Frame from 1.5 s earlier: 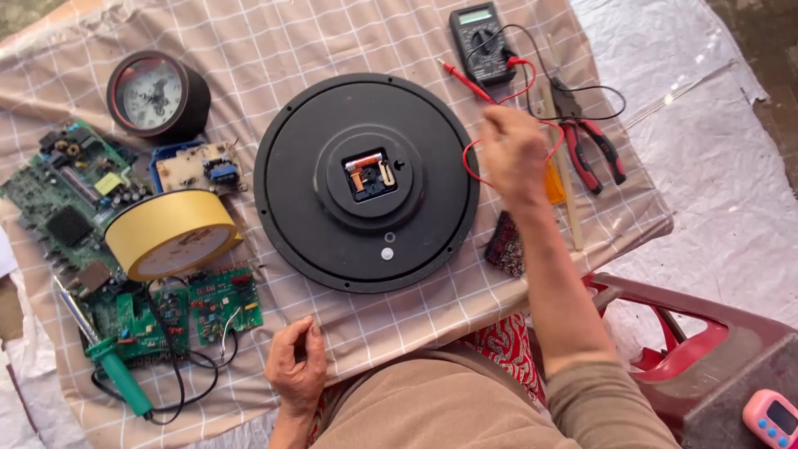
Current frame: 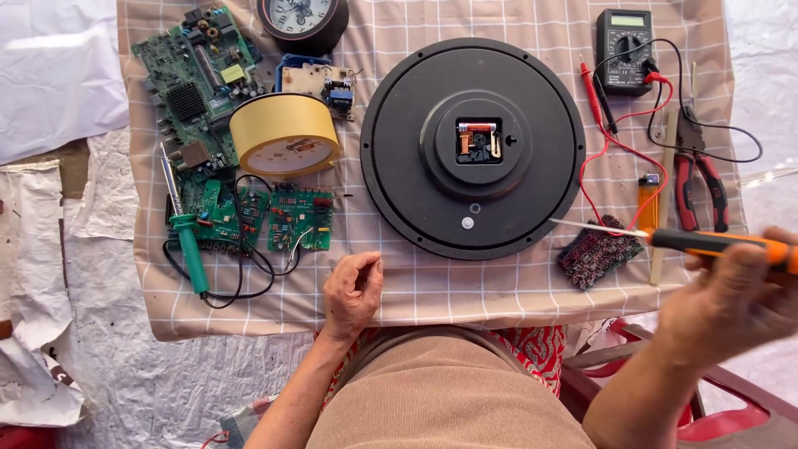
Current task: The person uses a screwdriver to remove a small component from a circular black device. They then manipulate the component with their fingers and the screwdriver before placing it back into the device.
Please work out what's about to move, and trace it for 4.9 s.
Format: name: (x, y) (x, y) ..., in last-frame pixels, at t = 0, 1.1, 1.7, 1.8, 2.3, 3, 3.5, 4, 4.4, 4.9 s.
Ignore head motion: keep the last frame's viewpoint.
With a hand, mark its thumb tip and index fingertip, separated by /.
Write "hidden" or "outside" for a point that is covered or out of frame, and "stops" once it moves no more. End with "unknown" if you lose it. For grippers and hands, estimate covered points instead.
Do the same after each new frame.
orange and black screwdriver: (686, 241) (627, 141) (616, 99) (615, 98) (586, 113) (582, 120) (581, 121) (582, 120) (586, 119) (582, 130)
left hand: (378, 266)/(378, 258) (382, 269)/(385, 263) (403, 134)/(402, 128) (398, 135)/(398, 129) (411, 152)/(410, 146) (418, 153)/(420, 145) (465, 141)/(464, 130) (457, 149)/(460, 139) (454, 147)/(462, 138) (456, 145)/(461, 132)
right hand: (753, 246)/(760, 240) (643, 128)/(627, 137) (609, 92)/(612, 88) (605, 93)/(610, 88) (567, 112)/(573, 106) (557, 119)/(565, 113) (551, 124)/(562, 117) (554, 125)/(563, 116) (558, 120)/(570, 117) (552, 132)/(573, 124)

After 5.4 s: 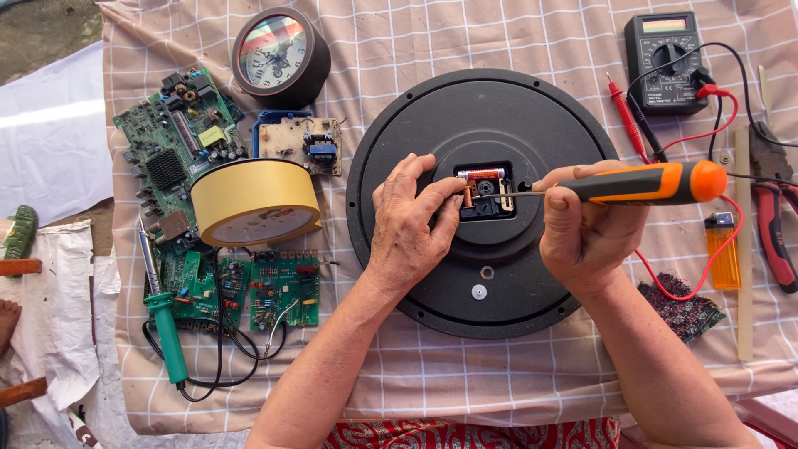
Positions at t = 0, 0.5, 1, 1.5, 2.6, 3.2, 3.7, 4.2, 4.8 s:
orange and black screwdriver: (601, 188) (604, 181) (600, 187) (602, 184) (602, 181) (607, 159) (610, 148) stops
left hand: (454, 200)/(461, 184) (455, 200)/(460, 187) (457, 200)/(460, 183) (460, 201)/(463, 190) (462, 199)/(458, 184) (461, 203)/(463, 196) (468, 205)/(468, 198) (468, 204)/(470, 201) (457, 200)/(456, 193)
right hand: (560, 192)/(589, 182) (563, 187)/(587, 173) (554, 179)/(582, 168) (560, 186)/(579, 174) (563, 183)/(576, 171) (577, 165)/(580, 156) (591, 146)/(594, 149) (591, 147)/(593, 150) (598, 144)/(599, 151)

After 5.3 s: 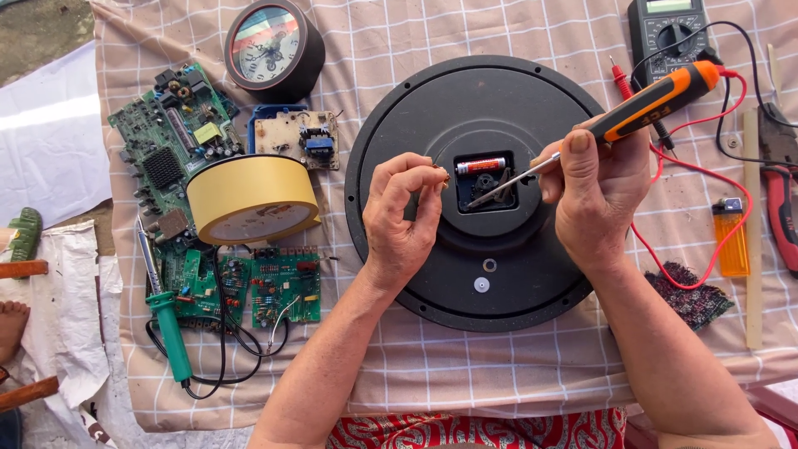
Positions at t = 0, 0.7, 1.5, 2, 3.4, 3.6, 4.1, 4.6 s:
orange and black screwdriver: (601, 130) (627, 124) (606, 140) (576, 133) (548, 149) (567, 138) (543, 148) (543, 149)
left hand: (436, 182)/(441, 176) (439, 182)/(443, 171) (446, 187)/(451, 177) (470, 198)/(471, 188) (471, 203)/(464, 192) (470, 202)/(463, 197) (483, 208)/(467, 181) (471, 202)/(464, 197)
right hand: (577, 132)/(584, 141) (611, 121)/(616, 132) (611, 113)/(605, 133) (551, 132)/(565, 132) (517, 152)/(536, 153) (540, 132)/(554, 139) (517, 149)/(534, 148) (515, 149)/(533, 151)

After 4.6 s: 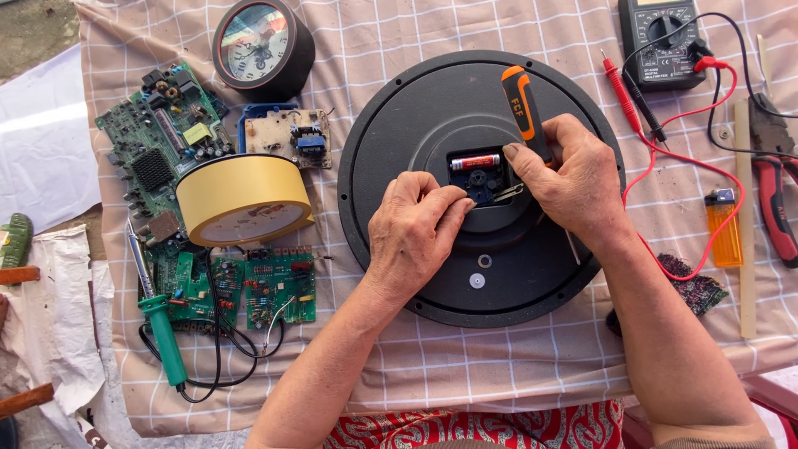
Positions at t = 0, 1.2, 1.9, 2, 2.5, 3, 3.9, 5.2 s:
orange and black screwdriver: (536, 145) (533, 158) (526, 156) (526, 156) (543, 152) (567, 157) (534, 213) (669, 142)
small copper coil: hidden hidden hidden hidden hidden hidden (387, 171) (442, 182)
slotted metal plate: (507, 192) (507, 192) (507, 192) (507, 192) (507, 192) (507, 196) (495, 246) (465, 269)
small flat black plastic piece: hidden hidden hidden hidden (459, 232) (437, 256) stops
left hand: (465, 199)/(458, 195) (463, 199)/(457, 185) (473, 195)/(469, 191) (471, 195)/(468, 192) (442, 237)/(440, 237) (446, 240)/(438, 229) (408, 177)/(403, 149) (445, 201)/(446, 174)
right hand: (509, 146)/(527, 147) (509, 168)/(528, 160) (504, 167)/(521, 160) (504, 167)/(521, 160) (515, 153)/(529, 148) (525, 173)/(544, 168) (501, 236)/(508, 227) (707, 125)/(637, 140)

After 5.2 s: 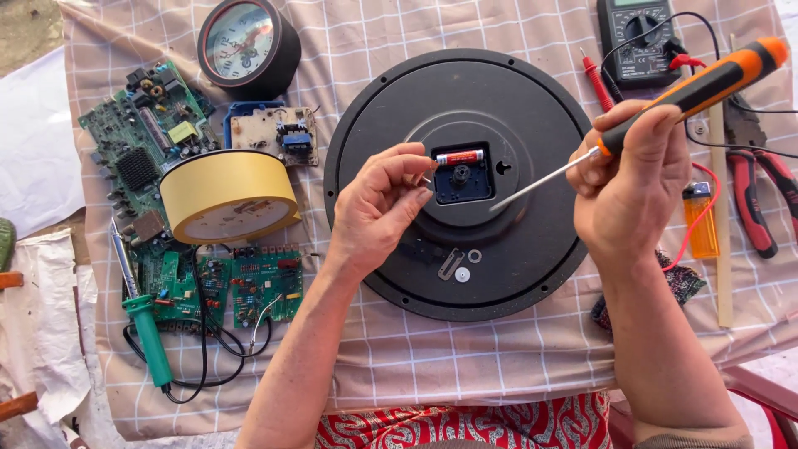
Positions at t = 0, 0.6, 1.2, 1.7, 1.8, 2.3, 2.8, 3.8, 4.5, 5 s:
orange and black screwdriver: (636, 131) (609, 150) (591, 162) (589, 161) (594, 161) (647, 125) (606, 142) (603, 126) (590, 288) (561, 329)
small copper coil: (424, 175) (436, 178) (428, 170) (431, 171) (431, 171) (376, 158) (353, 167) (331, 220) (392, 229) (393, 247)
left hand: (427, 194)/(428, 167) (438, 199)/(439, 162) (430, 193)/(425, 157) (435, 194)/(429, 160) (434, 193)/(426, 158) (384, 162)/(382, 137) (359, 171)/(357, 145) (335, 222)/(330, 201) (396, 248)/(390, 209) (389, 268)/(391, 229)
right hand: (669, 112)/(608, 130) (630, 140)/(601, 142) (604, 152)/(597, 148) (598, 152)/(592, 151) (608, 152)/(597, 149) (687, 85)/(657, 110) (639, 105)/(615, 139) (638, 85)/(607, 121) (602, 301)/(606, 257) (585, 361)/(585, 313)

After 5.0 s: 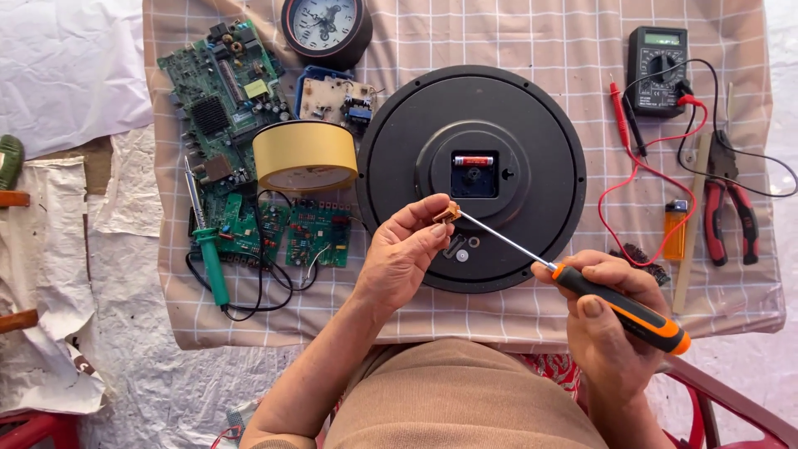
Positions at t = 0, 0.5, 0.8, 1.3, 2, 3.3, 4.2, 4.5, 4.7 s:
orange and black screwdriver: (575, 282) (575, 336) (585, 358) (584, 356) (581, 351) (562, 354) (559, 343) (567, 341) (572, 336)
small copper coil: (446, 213) (437, 244) (439, 253) (442, 254) (441, 253) (436, 247) stops
left hand: (442, 229)/(446, 200) (427, 258)/(429, 226) (423, 262)/(433, 233) (424, 260)/(439, 232) (424, 253)/(438, 230) (429, 259)/(432, 228) (426, 251)/(433, 222) (426, 256)/(431, 224) (431, 259)/(432, 227)
right hand: (589, 302)/(593, 273) (589, 363)/(601, 333) (598, 389)/(624, 361) (592, 386)/(618, 357) (582, 383)/(621, 363) (568, 409)/(601, 386) (576, 394)/(608, 385) (574, 395)/(627, 371) (588, 387)/(644, 355)

